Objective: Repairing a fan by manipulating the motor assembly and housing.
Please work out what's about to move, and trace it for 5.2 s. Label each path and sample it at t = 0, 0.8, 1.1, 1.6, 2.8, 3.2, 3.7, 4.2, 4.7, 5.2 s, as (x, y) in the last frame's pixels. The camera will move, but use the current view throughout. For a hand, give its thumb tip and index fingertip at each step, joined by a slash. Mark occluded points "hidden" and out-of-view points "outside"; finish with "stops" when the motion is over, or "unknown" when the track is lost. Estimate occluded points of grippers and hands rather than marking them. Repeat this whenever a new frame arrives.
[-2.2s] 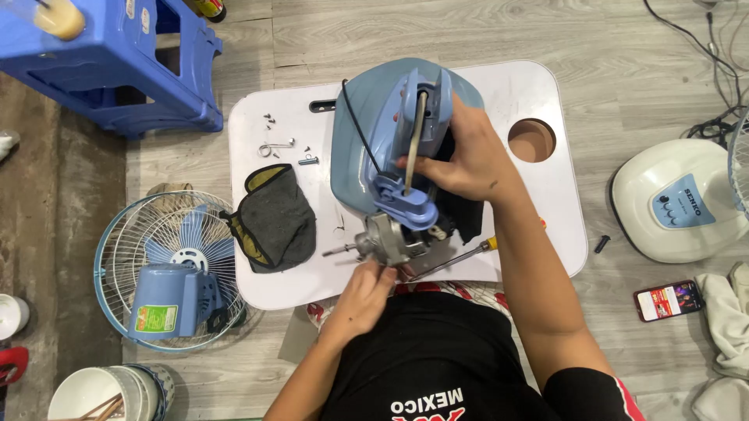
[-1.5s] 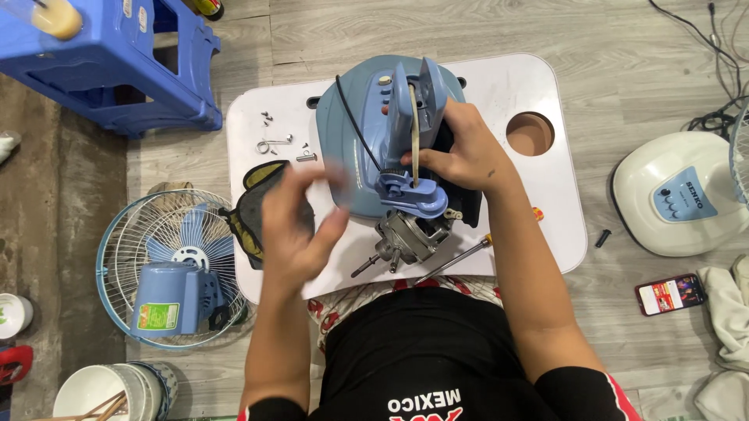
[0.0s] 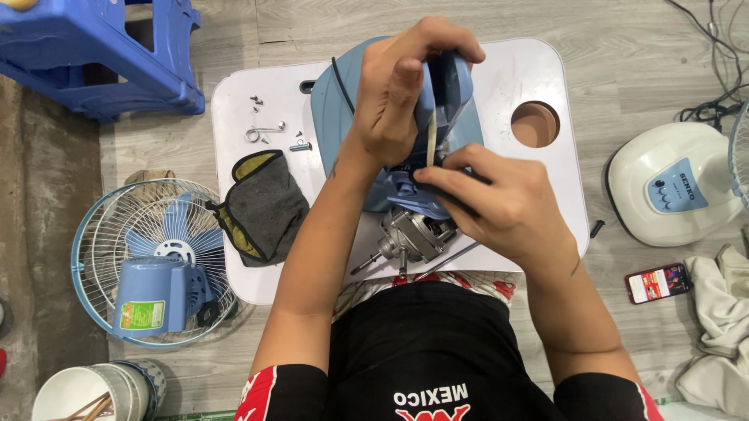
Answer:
black cloth: (466, 187) (468, 162) (468, 159) (472, 153) (479, 162) (498, 204) (499, 205) (508, 182) (501, 186) (490, 148)
left hand: (409, 69)/(478, 62) (411, 65)/(474, 73) (410, 67)/(474, 73) (409, 69)/(474, 71) (412, 74)/(473, 68) (438, 132)/(488, 94) (451, 157)/(485, 132) (449, 139)/(465, 128) (458, 130)/(459, 132) (459, 126)/(470, 132)
right hand: (436, 188)/(421, 173) (435, 157)/(428, 157) (440, 158)/(427, 158) (435, 144)/(443, 152) (479, 151)/(464, 154) (483, 192)/(467, 185) (484, 195)/(472, 182) (488, 179)/(488, 157) (489, 186)/(475, 168) (480, 170)/(475, 171)

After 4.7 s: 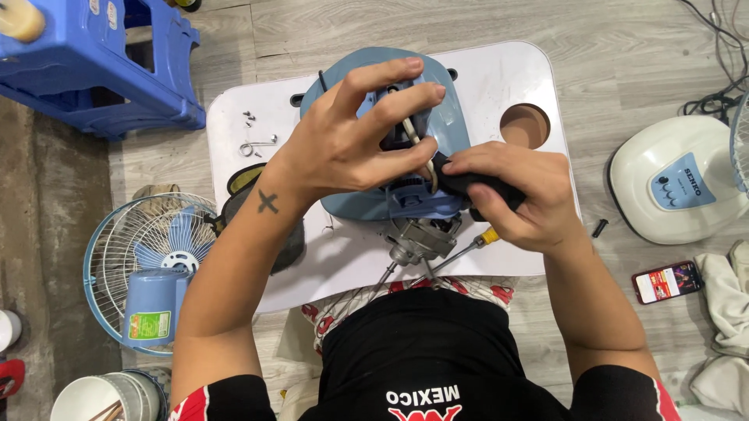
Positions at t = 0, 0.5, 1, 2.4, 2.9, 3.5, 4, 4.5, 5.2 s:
blue fan base with neck: (389, 129) (389, 127) (383, 130) (376, 133) (409, 137) (401, 134) (401, 138) (411, 139) (381, 138)
black cloth: (480, 189) (467, 152) (474, 151) (481, 161) (466, 162) (506, 221) (495, 182) (470, 180) (471, 171)
left hand: (435, 136)/(433, 138) (436, 132)/(441, 138) (440, 152)/(435, 141) (442, 158)/(428, 145) (424, 151)/(422, 134) (405, 140)/(402, 123) (406, 137)/(405, 123) (422, 142)/(418, 127) (425, 149)/(421, 132)
right hand: (468, 190)/(454, 172) (460, 174)/(452, 175) (460, 174)/(449, 178) (469, 165)/(451, 166) (460, 158)/(456, 153) (456, 175)/(455, 150) (491, 135)/(504, 126) (443, 180)/(441, 169) (454, 162)/(455, 133)

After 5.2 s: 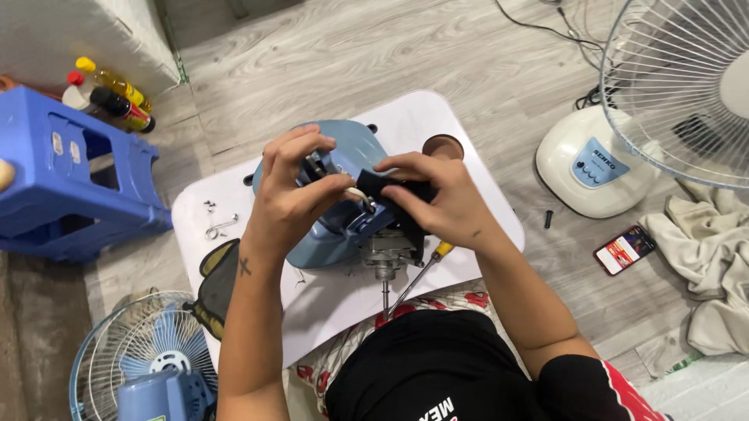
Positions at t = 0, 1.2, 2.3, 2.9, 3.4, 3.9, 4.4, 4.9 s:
black cloth: (400, 196) (422, 149) (403, 228) (402, 230) (402, 229) (397, 231) (402, 223) (397, 224)
right hand: (385, 193)/(378, 172) (456, 96)/(464, 83) (378, 211)/(374, 189) (386, 208)/(373, 199) (388, 213)/(373, 198) (384, 208)/(363, 199) (404, 203)/(384, 186) (386, 216)/(370, 197)

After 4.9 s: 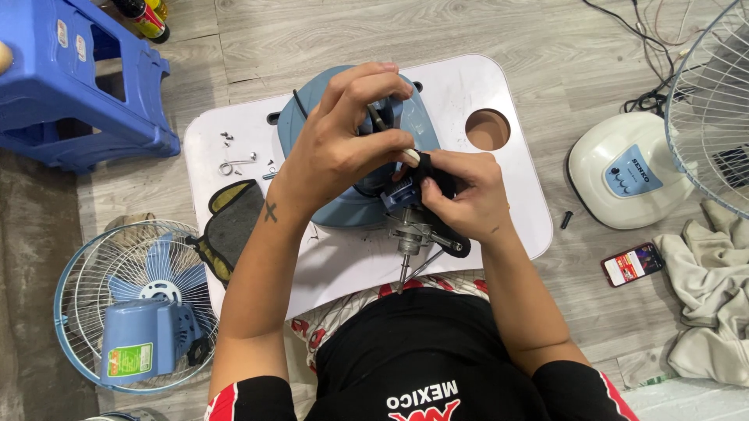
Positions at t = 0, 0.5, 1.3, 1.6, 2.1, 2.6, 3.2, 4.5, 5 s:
black cloth: (440, 199) (443, 199) (446, 201) (442, 205) (442, 205) (441, 206) (511, 174) (474, 173) (474, 173)
left hand: (418, 153)/(403, 143) (418, 153)/(404, 144) (419, 156)/(403, 144) (417, 153)/(404, 144) (417, 154)/(405, 144) (417, 155)/(408, 145) (418, 157)/(405, 148) (405, 186)/(407, 146) (370, 235)/(353, 200)
right hand: (429, 187)/(416, 163) (430, 184)/(413, 171) (452, 175)/(428, 156) (431, 188)/(417, 164) (436, 185)/(418, 171) (425, 175)/(418, 170) (541, 126)/(560, 88) (442, 254)/(451, 171) (454, 237)/(452, 144)

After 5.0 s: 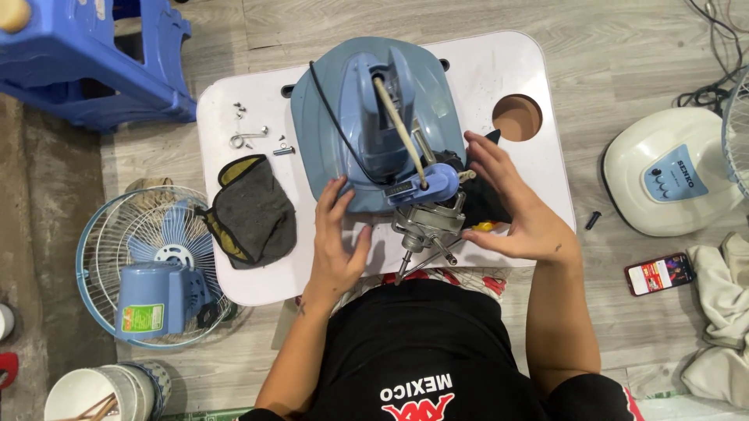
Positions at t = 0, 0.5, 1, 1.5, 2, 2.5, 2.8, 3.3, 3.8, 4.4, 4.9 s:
blue fan base with neck: (377, 120) (377, 120) (376, 120) (377, 112) (380, 112) (395, 98) (395, 100) (395, 101) (396, 112) stops
metal fan motor: (428, 222) (427, 222) (420, 226) (411, 225) (407, 229) (390, 221) (390, 232) (360, 261) (338, 247) (305, 203) (287, 199)
blue plastic motor bracket: (424, 185) (423, 185) (420, 187) (416, 186) (411, 187) (399, 179) (397, 182) (366, 193) (362, 174) (356, 138) (356, 118)
left hand: (370, 226)/(354, 189) (366, 228)/(356, 189) (379, 186)/(348, 136) (377, 171)/(355, 103) (374, 167)/(361, 99) (373, 160)/(372, 85) (366, 156)/(376, 82) (367, 161)/(363, 102) (334, 301)/(289, 203) (350, 248)/(254, 172) (353, 247)/(223, 160)
right hand: (456, 239)/(466, 140) (444, 252)/(444, 142) (433, 256)/(445, 171) (431, 254)/(446, 179) (439, 249)/(448, 181) (425, 214)/(436, 175) (426, 220)/(435, 183) (404, 229)/(396, 199) (403, 221)/(398, 176) (431, 222)/(406, 168) (391, 146)/(379, 150)

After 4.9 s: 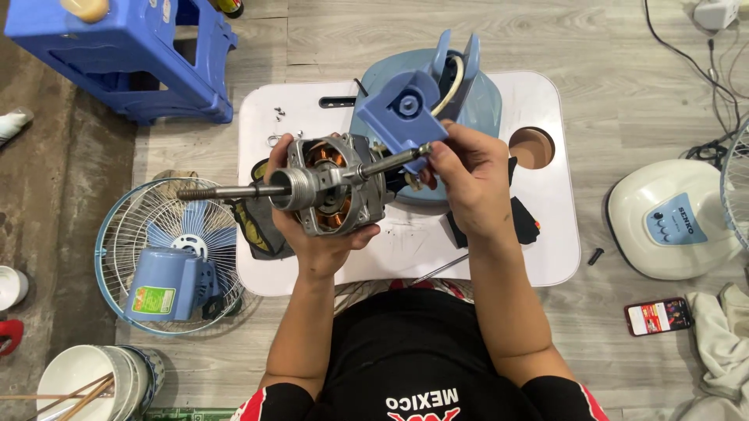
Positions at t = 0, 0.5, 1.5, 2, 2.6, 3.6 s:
blue fan base with neck: (428, 123) (428, 123) (428, 123) (427, 134) (442, 157) (440, 164)
metal fan motor: (328, 185) (316, 179) (337, 207) (303, 183) (271, 130) (262, 142)
blue plastic motor bracket: (404, 115) (416, 105) (401, 122) (365, 103) (338, 59) (374, 59)
left hand: (388, 227)/(285, 139) (375, 224)/(270, 129) (371, 213)/(297, 175) (328, 202)/(275, 157) (312, 172)/(253, 116) (324, 180)/(199, 92)
right hand: (431, 142)/(418, 146) (443, 133)/(429, 117) (452, 128)/(520, 26) (403, 134)/(420, 54) (395, 133)/(443, 55) (381, 74)/(371, 17)

